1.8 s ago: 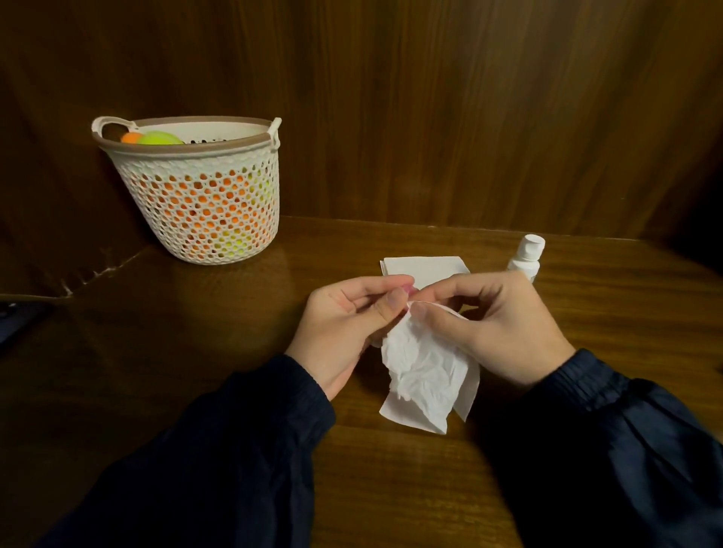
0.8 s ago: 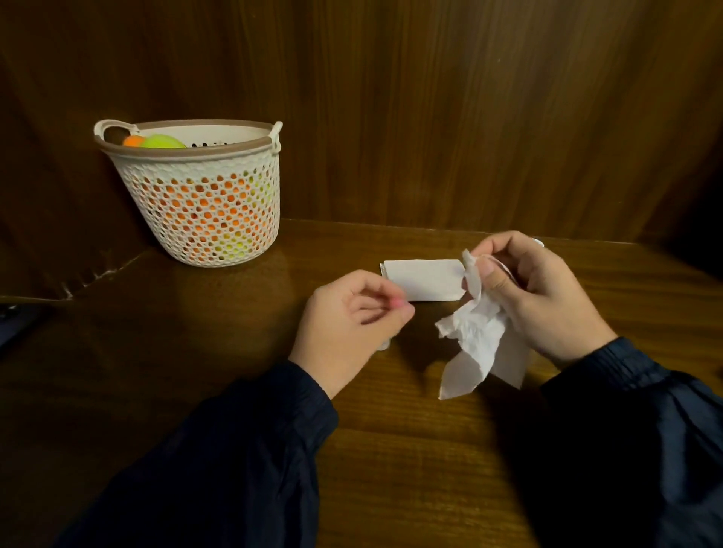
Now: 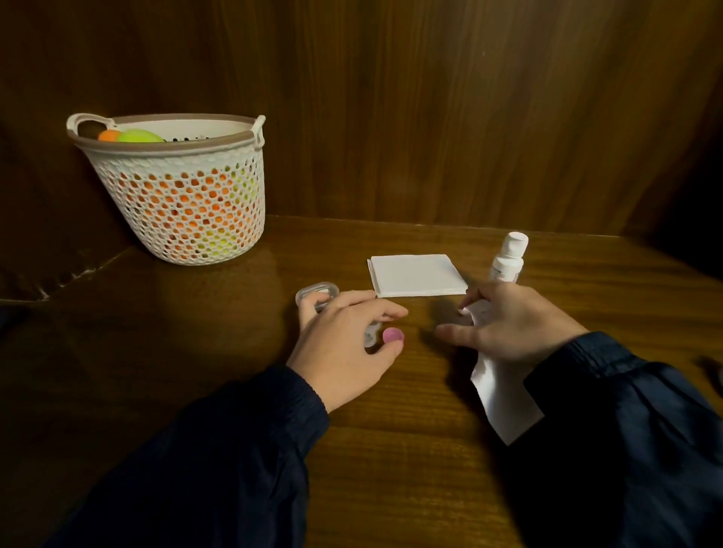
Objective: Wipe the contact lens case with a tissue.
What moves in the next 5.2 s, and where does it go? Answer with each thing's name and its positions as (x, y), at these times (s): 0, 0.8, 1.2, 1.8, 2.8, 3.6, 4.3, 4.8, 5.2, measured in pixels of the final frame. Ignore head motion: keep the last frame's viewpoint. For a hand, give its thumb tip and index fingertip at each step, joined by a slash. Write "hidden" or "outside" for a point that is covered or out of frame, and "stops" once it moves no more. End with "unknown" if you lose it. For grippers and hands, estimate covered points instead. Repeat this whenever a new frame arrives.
crumpled white tissue: (504, 390) (458, 382) (465, 381) (449, 381) (418, 361) (415, 354) (419, 357) (417, 353) (413, 339)
pink lens case cap: (450, 331) (405, 311) (393, 306) (395, 307) hidden (394, 314) (398, 313) (396, 315) (396, 306)
left hand: (403, 328)/(405, 307) (392, 300)/(408, 291) (382, 291)/(395, 282) (392, 307)/(400, 291) (388, 296)/(394, 279) (392, 301)/(398, 284) (397, 300)/(403, 289) (394, 301)/(400, 288) (394, 293)/(396, 275)
right hand: (431, 327)/(457, 310) (395, 323)/(402, 304) (403, 307)/(413, 269) (402, 312)/(410, 302) (403, 298)/(400, 296) (402, 302)/(406, 304) (405, 304)/(401, 304) (404, 305)/(399, 305) (405, 291)/(400, 290)

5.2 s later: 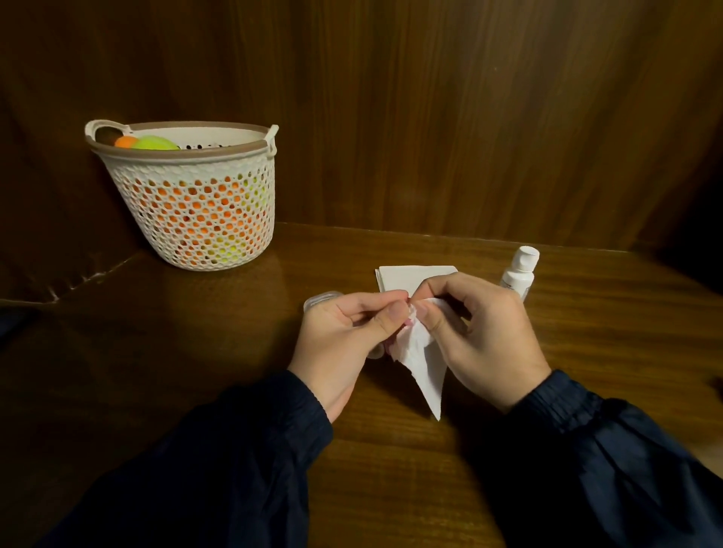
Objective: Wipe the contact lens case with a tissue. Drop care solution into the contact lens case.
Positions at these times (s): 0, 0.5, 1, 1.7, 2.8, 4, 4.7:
crumpled white tissue: (423, 353) (430, 352) (418, 357) (490, 296) (594, 345) stops
pink lens case cap: (393, 351) (393, 351) (393, 351) (393, 351) (428, 352) (444, 335) (444, 335)
pink lens case cap: (408, 320) (413, 322) (408, 314) (402, 308) (403, 350) hidden (426, 330)
clear two-well contact lens case: (376, 351) (376, 351) (376, 351) hidden hidden (410, 368) (426, 382)
white care solution bottle: (520, 276) (520, 276) (520, 276) (520, 276) (520, 276) (521, 285) (472, 280)
left hand: (406, 306)/(407, 287) (412, 311)/(414, 293) (405, 307)/(407, 289) (407, 318)/(406, 301) (400, 320)/(409, 312) (406, 370)/(435, 327) (412, 307)/(411, 305)
right hand: (416, 304)/(411, 303) (418, 302)/(417, 302) (415, 304)/(416, 303) (498, 253)/(499, 243) (427, 347)/(421, 305) (480, 285)/(486, 265) (455, 286)/(463, 262)

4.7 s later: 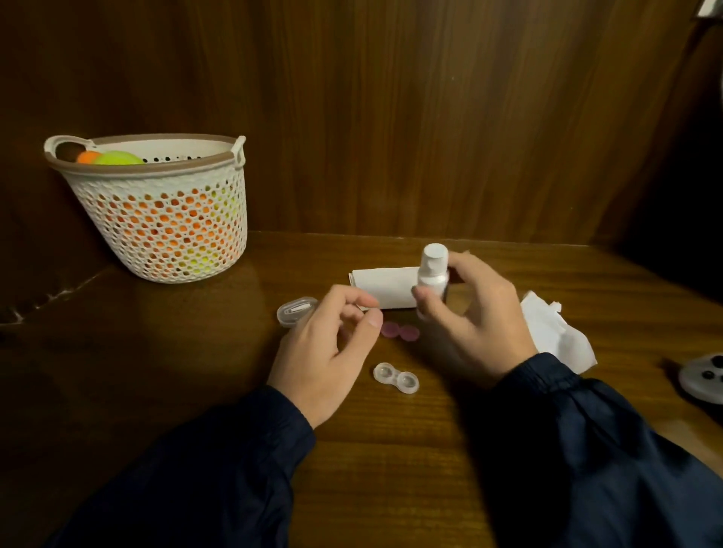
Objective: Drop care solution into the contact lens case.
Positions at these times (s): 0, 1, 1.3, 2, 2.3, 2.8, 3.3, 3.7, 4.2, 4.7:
white care solution bottle: (432, 280) (401, 333) (430, 310) (436, 320) (433, 328) stops
left hand: (376, 309)/(377, 307) (341, 291)/(364, 340) (389, 283)/(396, 314) (398, 327)/(407, 333) (399, 342)/(405, 349) (398, 350)/(404, 357) stops
right hand: (420, 286)/(426, 263) (365, 363)/(380, 330) (451, 252)/(406, 283) (445, 264)/(436, 280) (435, 271)/(434, 289) (433, 271)/(432, 294) (437, 269)/(436, 293) stops

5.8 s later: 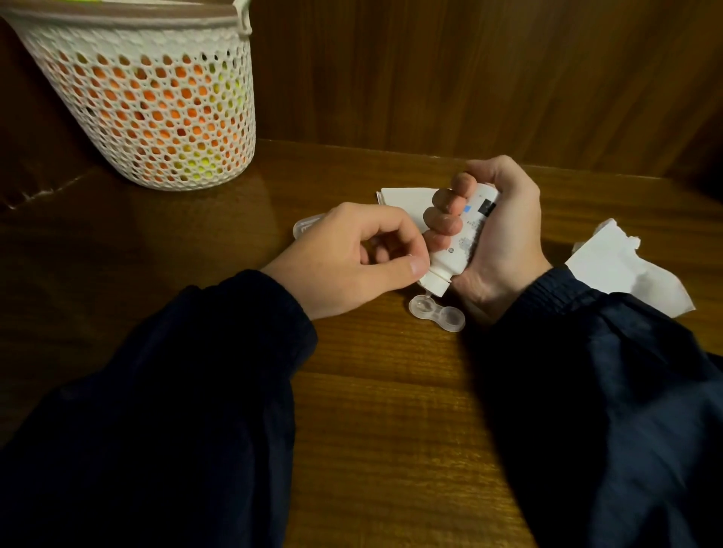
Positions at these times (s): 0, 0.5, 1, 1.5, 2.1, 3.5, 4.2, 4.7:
white care solution bottle: (461, 237) (461, 237) (461, 237) (460, 238) (482, 228) (492, 247) stops
left hand: (418, 266)/(419, 270) (418, 267)/(419, 271) (417, 269)/(419, 271) (417, 267)/(418, 272) (423, 259)/(426, 261) (436, 286)/(442, 282) stops
right hand: (460, 171)/(469, 192) (459, 174)/(469, 193) (457, 178)/(469, 195) (457, 176)/(468, 193) (487, 151)/(489, 177) (491, 173)/(499, 205) stops

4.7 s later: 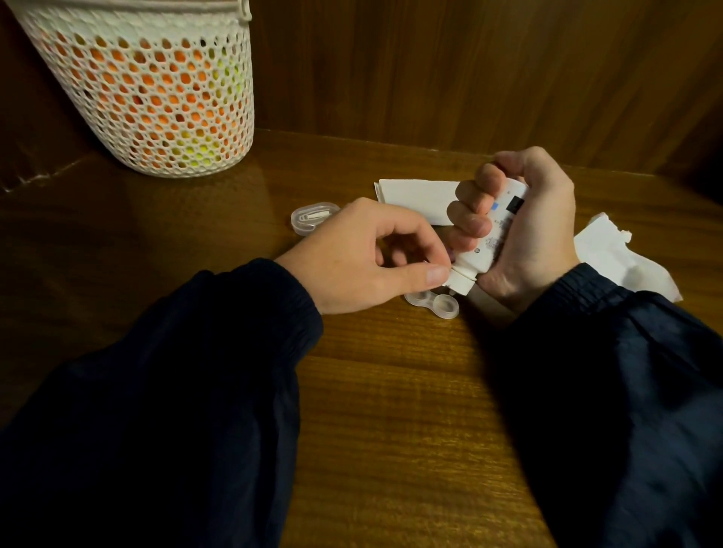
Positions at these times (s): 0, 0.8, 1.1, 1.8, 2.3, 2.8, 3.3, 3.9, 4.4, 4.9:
white care solution bottle: (489, 233) (490, 234) (469, 210) (456, 220) (457, 221) (457, 220) (455, 220) (505, 226) (496, 232) (486, 235)
left hand: (435, 273)/(439, 268) (434, 271)/(437, 268) (413, 252)/(418, 246) (408, 260)/(412, 257) (409, 259)/(412, 257) (411, 260)/(412, 258) (409, 259)/(412, 257) (438, 272)/(441, 262) (435, 271)/(439, 264) (432, 272)/(435, 266)
right hand: (489, 163)/(496, 193) (494, 158)/(496, 191) (474, 135)/(473, 167) (454, 154)/(462, 177) (452, 156)/(463, 180) (453, 156)/(464, 179) (451, 158)/(462, 179) (508, 145)/(507, 178) (502, 156)/(504, 192) (486, 161)/(493, 191)

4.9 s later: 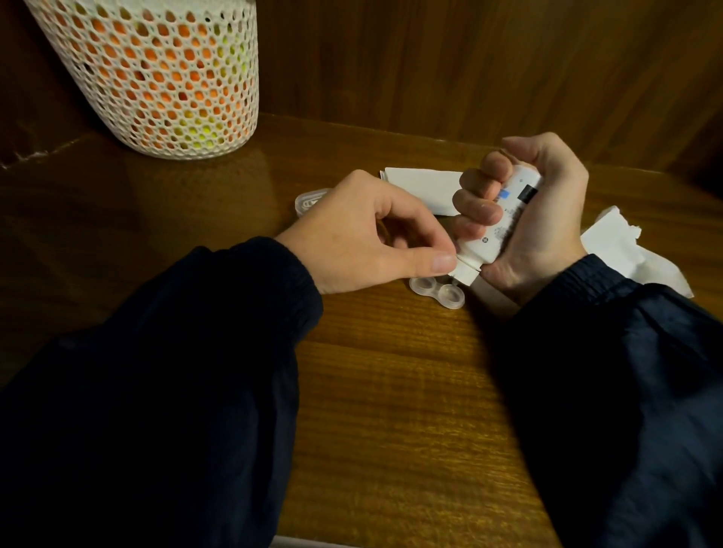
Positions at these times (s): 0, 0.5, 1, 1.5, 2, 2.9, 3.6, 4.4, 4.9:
white care solution bottle: (496, 223) (498, 222) (498, 221) (498, 221) (500, 212) (463, 210) (465, 209) (466, 209) (523, 201)
left hand: (439, 259)/(442, 254) (440, 257)/(444, 250) (442, 258)/(445, 253) (444, 258)/(446, 250) (438, 251)/(441, 247) (413, 250)/(417, 248) (416, 248)/(418, 246) (416, 248)/(418, 247) (447, 246)/(453, 236)
right hand: (498, 147)/(505, 178) (498, 148)/(508, 177) (499, 147)/(511, 176) (498, 149)/(508, 176) (505, 132)/(505, 165) (462, 141)/(470, 165) (465, 139)/(474, 164) (465, 137)/(474, 163) (532, 124)/(535, 155)

